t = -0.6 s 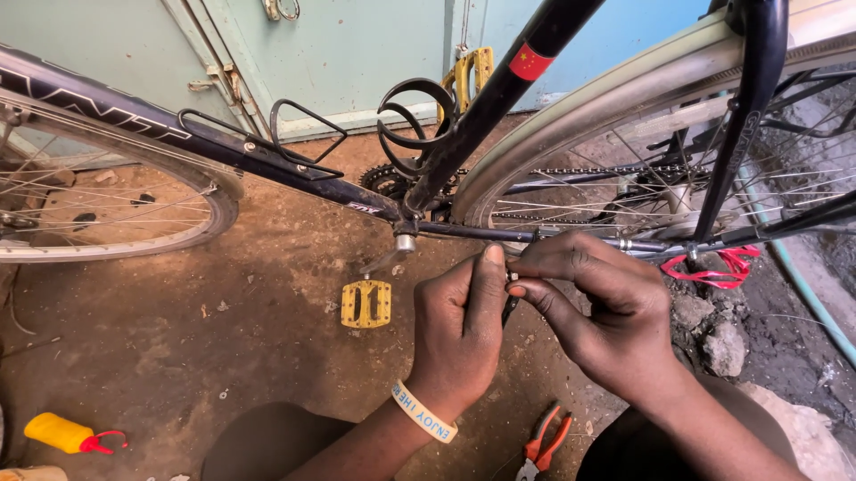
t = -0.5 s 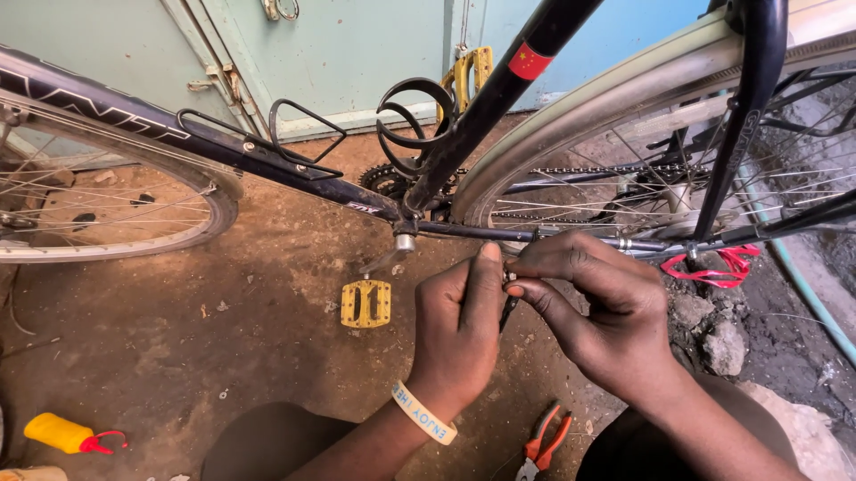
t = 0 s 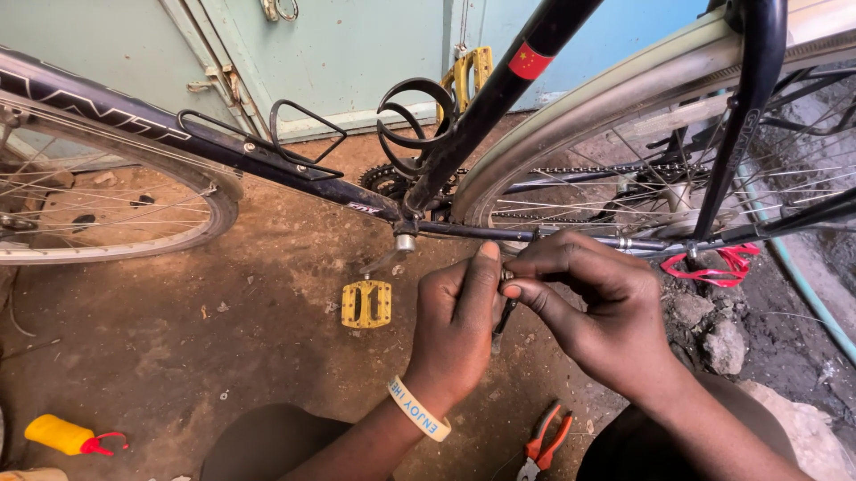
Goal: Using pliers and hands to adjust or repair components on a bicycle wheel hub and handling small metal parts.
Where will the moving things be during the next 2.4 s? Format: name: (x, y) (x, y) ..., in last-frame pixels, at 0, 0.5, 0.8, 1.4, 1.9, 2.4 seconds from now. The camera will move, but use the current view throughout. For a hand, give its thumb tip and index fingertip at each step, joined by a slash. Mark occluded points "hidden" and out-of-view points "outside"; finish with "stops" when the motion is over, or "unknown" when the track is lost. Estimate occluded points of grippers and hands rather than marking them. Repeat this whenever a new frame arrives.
right hand: (506, 289)/(507, 277) (512, 286)/(510, 280) (511, 291)/(511, 280) (521, 280)/(514, 280) (505, 288)/(508, 262) (511, 280)/(513, 281)

